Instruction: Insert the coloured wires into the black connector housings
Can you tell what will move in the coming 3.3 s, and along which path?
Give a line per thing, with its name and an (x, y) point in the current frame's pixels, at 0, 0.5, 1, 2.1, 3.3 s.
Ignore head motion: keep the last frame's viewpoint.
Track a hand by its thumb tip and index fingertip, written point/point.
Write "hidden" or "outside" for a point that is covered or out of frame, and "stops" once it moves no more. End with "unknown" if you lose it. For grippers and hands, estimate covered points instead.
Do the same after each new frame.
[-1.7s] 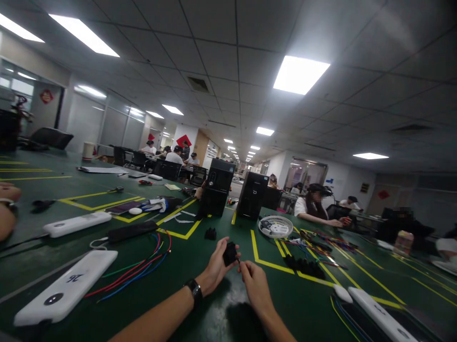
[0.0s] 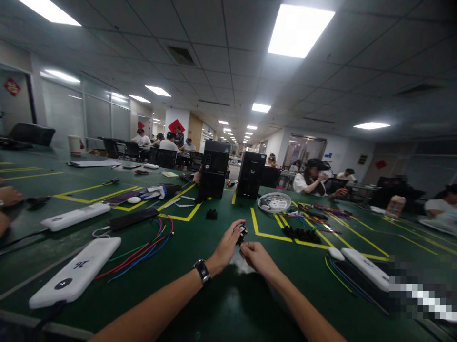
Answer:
black connector housing: (241, 234) (240, 232) (225, 230) (225, 230) (236, 247)
blue wire: (240, 248) (241, 247) (233, 245) (232, 245) (236, 238)
left hand: (240, 228)/(245, 221) (244, 231)/(245, 221) (225, 219)/(230, 217) (223, 220)/(221, 216) (231, 230)/(232, 230)
right hand: (239, 243)/(243, 257) (240, 243)/(244, 257) (236, 246)/(231, 257) (233, 247)/(229, 259) (232, 253)/(235, 244)

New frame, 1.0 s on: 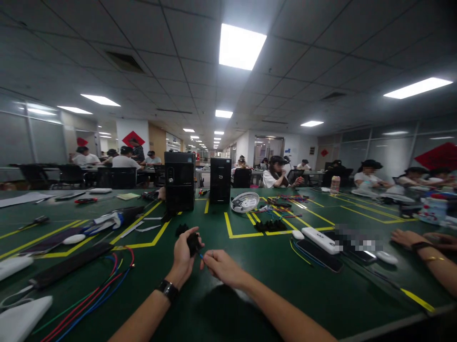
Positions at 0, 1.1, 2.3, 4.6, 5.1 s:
black connector housing: (193, 243) (194, 243) (211, 257) (193, 228) (193, 228)
blue wire: (201, 256) (200, 256) (207, 248) hidden hidden
left hand: (191, 232)/(197, 228) (190, 233)/(188, 229) (201, 241)/(202, 241) (244, 306)/(246, 300) (220, 257)/(226, 253)
right hand: (204, 256)/(200, 269) (202, 259)/(199, 272) (204, 265)/(206, 254) (189, 227)/(190, 228) unknown

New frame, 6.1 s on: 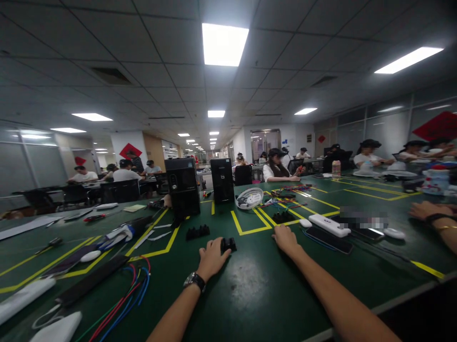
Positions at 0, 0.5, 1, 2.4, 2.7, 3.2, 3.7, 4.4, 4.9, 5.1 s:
black connector housing: (228, 245) (233, 252) (234, 254) (234, 255) (234, 255) (233, 254) (233, 254) (219, 244) (213, 247) (209, 244)
yellow-green wire: (264, 242) (242, 243) (241, 247) (240, 249) (239, 249) (238, 250) (240, 249) (226, 253) (217, 257) (212, 254)
left hand: (229, 249)/(224, 239) (232, 261)/(231, 249) (232, 260)/(232, 249) (232, 260)/(233, 247) (233, 260)/(233, 245) (232, 260)/(233, 245) (233, 261)/(232, 247) (211, 231)/(222, 228) (211, 236)/(219, 235) (206, 233)/(214, 234)
right hand: (275, 236)/(274, 233) (247, 243)/(243, 244) (245, 248)/(241, 249) (246, 250)/(237, 250) (244, 249)/(237, 251) (242, 250)/(238, 252) (243, 250)/(237, 247) (225, 256)/(227, 261) (218, 259)/(218, 271) (214, 257)/(214, 264)

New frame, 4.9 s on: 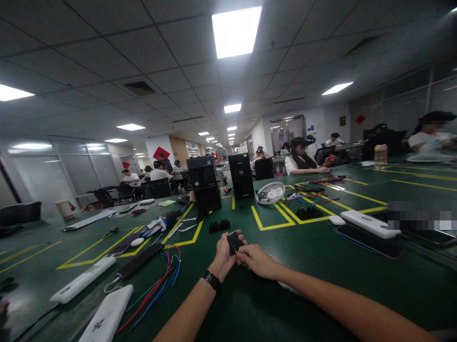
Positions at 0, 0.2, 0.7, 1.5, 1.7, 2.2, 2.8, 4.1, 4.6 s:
black connector housing: (233, 242) (230, 239) (231, 237) (232, 239) (232, 239) (231, 240) (229, 240) (229, 237) (227, 234)
yellow-green wire: (237, 252) (233, 248) (236, 244) (240, 244) (241, 243) (238, 246) (233, 252) (235, 247) (234, 244)
left hand: (231, 232)/(238, 230) (227, 229)/(234, 229) (227, 226)/(231, 223) (226, 229)/(229, 228) (226, 230)/(227, 228) (226, 231)/(225, 229) (223, 230)/(225, 229) (225, 227)/(226, 226) (220, 226)/(224, 224)
right hand: (238, 254)/(239, 265) (235, 252)/(235, 258) (238, 248)/(237, 258) (244, 244)/(242, 253) (244, 242)/(241, 252) (240, 247)/(238, 257) (235, 257)/(234, 263) (238, 246)/(236, 258) (238, 245)/(235, 258)

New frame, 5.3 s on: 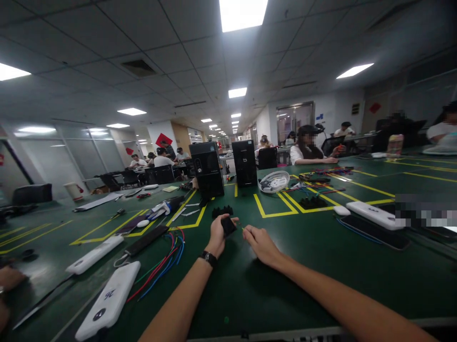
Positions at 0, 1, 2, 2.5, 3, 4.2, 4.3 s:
black connector housing: (228, 226) (244, 237) (238, 207) stops
yellow-green wire: (244, 228) (261, 217) (260, 216) (258, 216) (258, 215) hidden hidden
left hand: (225, 216)/(228, 215) (245, 241)/(245, 231) (237, 208)/(240, 203) (235, 209)/(239, 207) (235, 208)/(240, 206) (174, 249)/(168, 258) (174, 250)/(168, 258)
right hand: (245, 230)/(244, 240) (259, 217)/(258, 222) (260, 214)/(257, 221) (259, 214)/(256, 221) (258, 214)/(256, 221) (300, 210)/(300, 205) (298, 209)/(298, 206)

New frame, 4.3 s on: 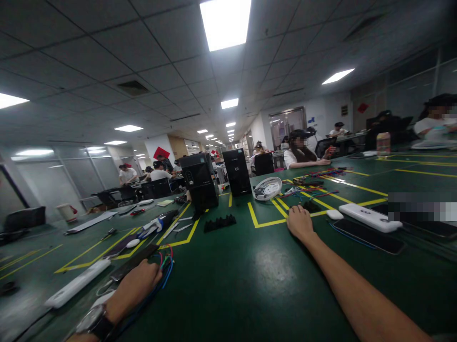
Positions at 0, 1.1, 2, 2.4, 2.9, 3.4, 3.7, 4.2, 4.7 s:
black connector housing: hidden (247, 238) (231, 233) (230, 230) (232, 230) (234, 230) (235, 231) (238, 231) (241, 233)
blue wire: (348, 237) hidden (268, 226) (238, 232) (236, 235) (237, 238) (237, 238) (241, 239) (245, 239)
left hand: (161, 270)/(155, 279) (209, 254)/(207, 250) (240, 238)/(230, 227) (238, 238)/(230, 222) (237, 239)/(233, 222) (238, 241)/(234, 222) (239, 240)/(236, 223) (241, 238)/(241, 224) (243, 240)/(243, 225)
right hand: (290, 216)/(290, 212) (314, 216)/(314, 215) (274, 227)/(275, 229) (242, 235)/(243, 238) (243, 237)/(245, 240) (243, 238)/(246, 241) (242, 236)/(246, 243) (244, 236)/(249, 250) (247, 238)/(253, 249)

